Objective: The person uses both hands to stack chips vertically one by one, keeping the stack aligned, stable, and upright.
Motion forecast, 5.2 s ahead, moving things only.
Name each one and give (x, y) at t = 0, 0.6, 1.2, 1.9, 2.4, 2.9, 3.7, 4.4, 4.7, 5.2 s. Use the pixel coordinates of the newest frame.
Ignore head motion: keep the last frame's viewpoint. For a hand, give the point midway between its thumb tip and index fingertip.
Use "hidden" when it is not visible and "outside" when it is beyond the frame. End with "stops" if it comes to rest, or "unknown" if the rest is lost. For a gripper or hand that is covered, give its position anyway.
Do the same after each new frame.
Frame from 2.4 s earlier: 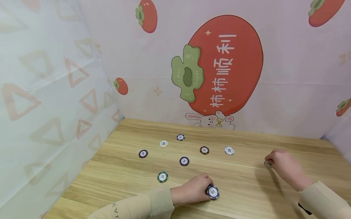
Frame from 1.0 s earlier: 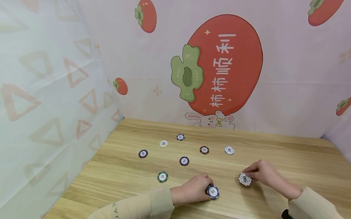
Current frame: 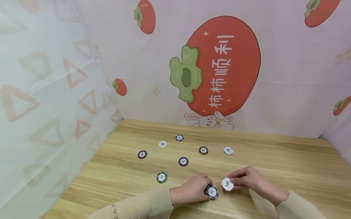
white 500 poker chip: (228, 184) (221, 188) (216, 190) (212, 192) stops
right hand: (227, 181) (221, 185) (217, 188) (213, 191) (214, 191) (216, 177) (223, 159) (223, 152) (225, 153) (227, 152)

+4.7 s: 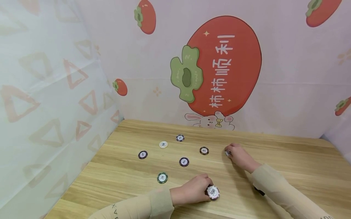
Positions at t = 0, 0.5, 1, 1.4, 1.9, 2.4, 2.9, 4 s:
white 10 poker chip: (228, 153) (230, 155) (231, 159) (229, 167) (225, 175) (222, 181) (220, 187) (214, 192)
right hand: (225, 153) (228, 152) (228, 158) (227, 165) (221, 172) (218, 178) (217, 184) (212, 190)

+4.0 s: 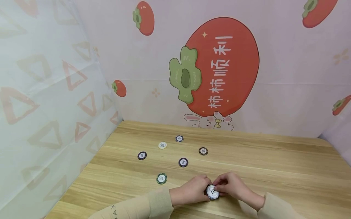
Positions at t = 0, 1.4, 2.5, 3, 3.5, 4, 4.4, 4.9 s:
green 20 poker chip: (162, 178) (162, 178) (162, 178) (162, 178) (162, 178) (162, 180) (162, 184) (172, 186)
left hand: (208, 196) (199, 189) (168, 176) (162, 181) (161, 182) (161, 181) (161, 182) (171, 185)
right hand: (211, 190) (211, 197) stops

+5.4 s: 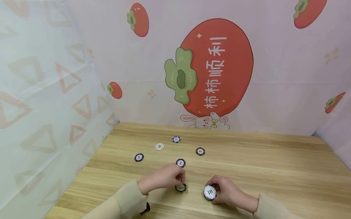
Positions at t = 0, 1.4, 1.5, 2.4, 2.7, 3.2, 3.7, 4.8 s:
green 20 poker chip: (180, 187) (203, 189) (205, 190) (210, 191) stops
left hand: (180, 186) (199, 186) (200, 187) (205, 189) (205, 189) (204, 186) (196, 175) (181, 165)

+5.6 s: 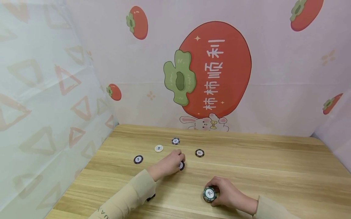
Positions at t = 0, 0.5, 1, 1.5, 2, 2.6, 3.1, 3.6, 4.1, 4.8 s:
purple poker chip: (181, 165) (182, 168) (187, 173) (193, 177) (198, 182) (202, 187) (206, 190) (208, 192) stops
left hand: (179, 166) (181, 169) (187, 173) (194, 178) (197, 181) (199, 184) (201, 188) (204, 190) (205, 190) (203, 187)

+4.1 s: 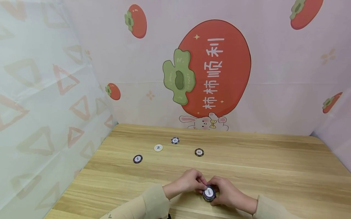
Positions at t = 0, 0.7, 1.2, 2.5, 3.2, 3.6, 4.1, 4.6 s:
left hand: (204, 190) (203, 187) (197, 175) (198, 153) (198, 154) (197, 154) (199, 152) (200, 156)

